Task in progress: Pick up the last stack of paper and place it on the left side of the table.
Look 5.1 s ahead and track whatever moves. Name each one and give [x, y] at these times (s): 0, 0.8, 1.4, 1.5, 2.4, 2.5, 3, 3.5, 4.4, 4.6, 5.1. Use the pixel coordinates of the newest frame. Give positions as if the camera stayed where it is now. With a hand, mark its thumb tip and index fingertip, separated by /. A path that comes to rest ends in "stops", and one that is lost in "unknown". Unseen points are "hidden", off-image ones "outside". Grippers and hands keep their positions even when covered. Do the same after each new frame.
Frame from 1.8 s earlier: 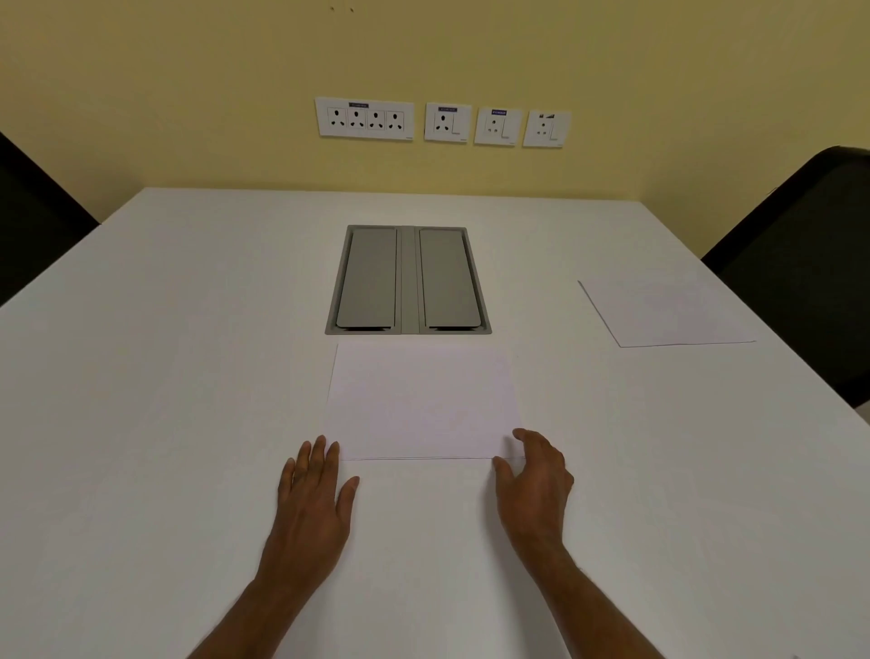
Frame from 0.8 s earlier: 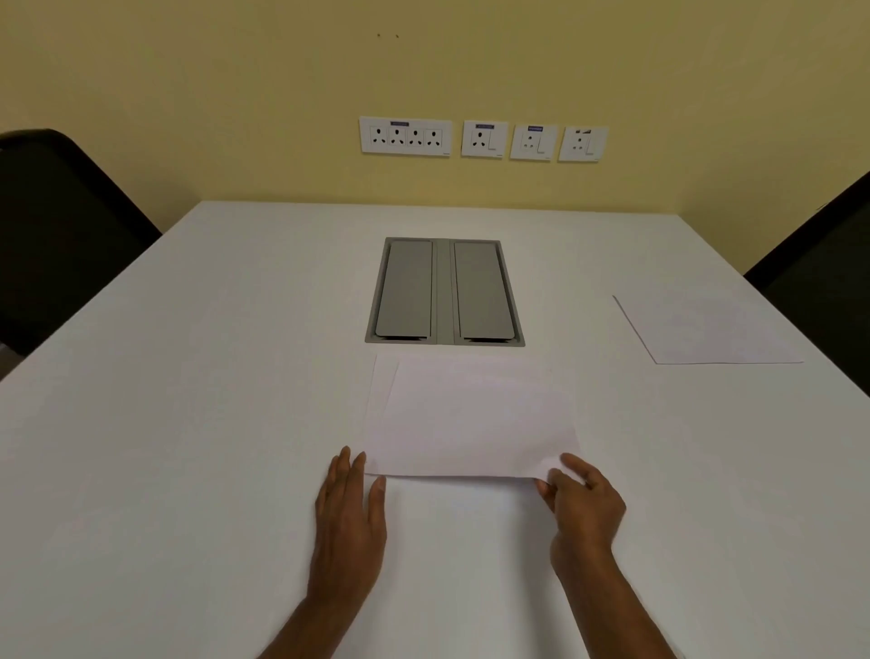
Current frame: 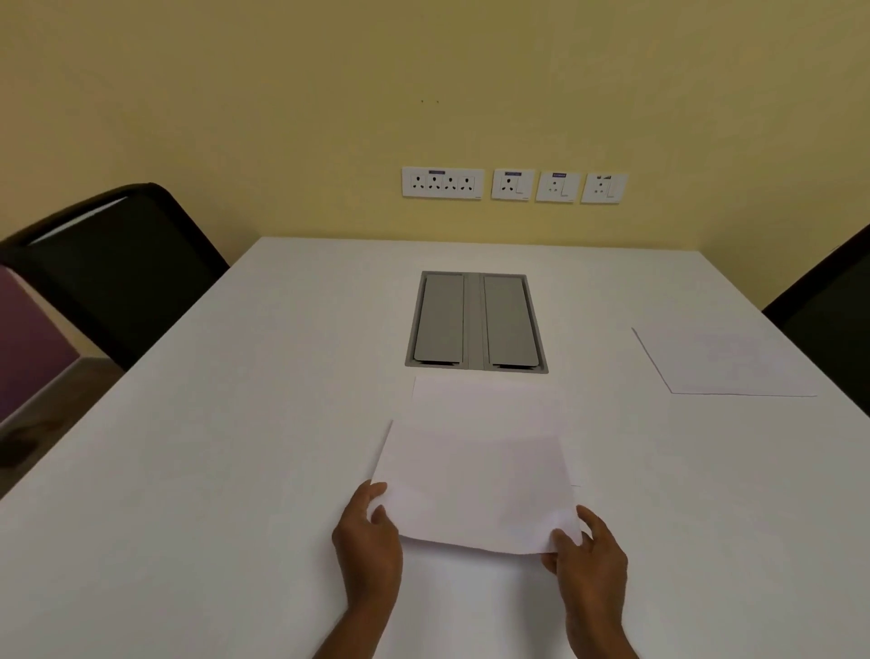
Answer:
white paper sheet: [476, 486] outside outside outside outside outside outside outside outside outside hidden
left hand: [376, 514]/[384, 487] outside outside outside outside outside outside outside [252, 544]/[232, 483] [343, 488]/[320, 421] [501, 419]/[476, 369]
right hand: [561, 537]/[571, 505] [326, 644]/[324, 607] outside outside outside outside outside outside [432, 551]/[440, 492] [536, 490]/[542, 434] [703, 448]/[709, 403]

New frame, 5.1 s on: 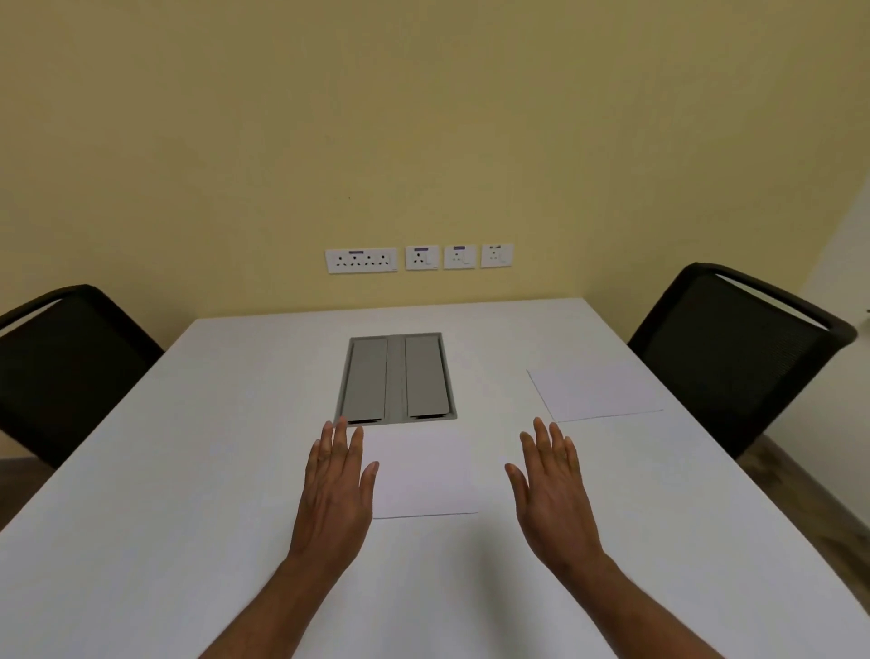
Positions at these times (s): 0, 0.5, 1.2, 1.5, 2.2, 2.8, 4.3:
white paper sheet: [415, 470] [415, 470] [415, 470] [415, 470] [409, 465] [385, 421] hidden
left hand: [373, 465]/[360, 430] [369, 490]/[358, 459] [347, 512]/[334, 492] [347, 512]/[335, 493] [328, 497]/[328, 482] [245, 484]/[249, 449] unknown
right hand: [514, 466]/[525, 433] [484, 486]/[494, 465] [464, 500]/[475, 482] [458, 495]/[473, 479] [463, 494]/[472, 479] [470, 461]/[475, 441] unknown

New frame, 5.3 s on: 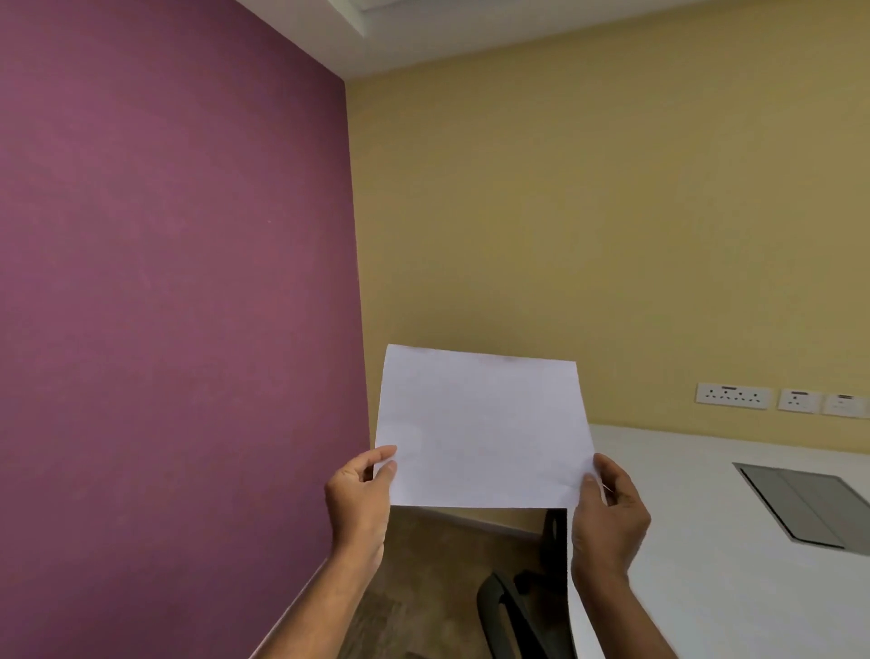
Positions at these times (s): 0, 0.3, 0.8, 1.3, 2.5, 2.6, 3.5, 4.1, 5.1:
white paper sheet: [484, 429] [473, 417] [506, 391] [528, 374] [604, 404] [606, 410] [616, 464] stops
left hand: [392, 462]/[392, 446] [403, 438]/[403, 426] [457, 395]/[458, 386] [488, 377]/[493, 370] [565, 415]/[570, 408] [568, 423]/[572, 416] [581, 473]/[582, 467] [583, 487]/[589, 475] [603, 468]/[595, 471]
right hand: [594, 472]/[595, 457] [563, 449]/[563, 436] [569, 425]/[567, 413] [579, 407]/[582, 396] [659, 428]/[664, 417] [663, 433]/[667, 423] [670, 492]/[671, 481] [666, 505]/[667, 491] [651, 493]/[662, 489]

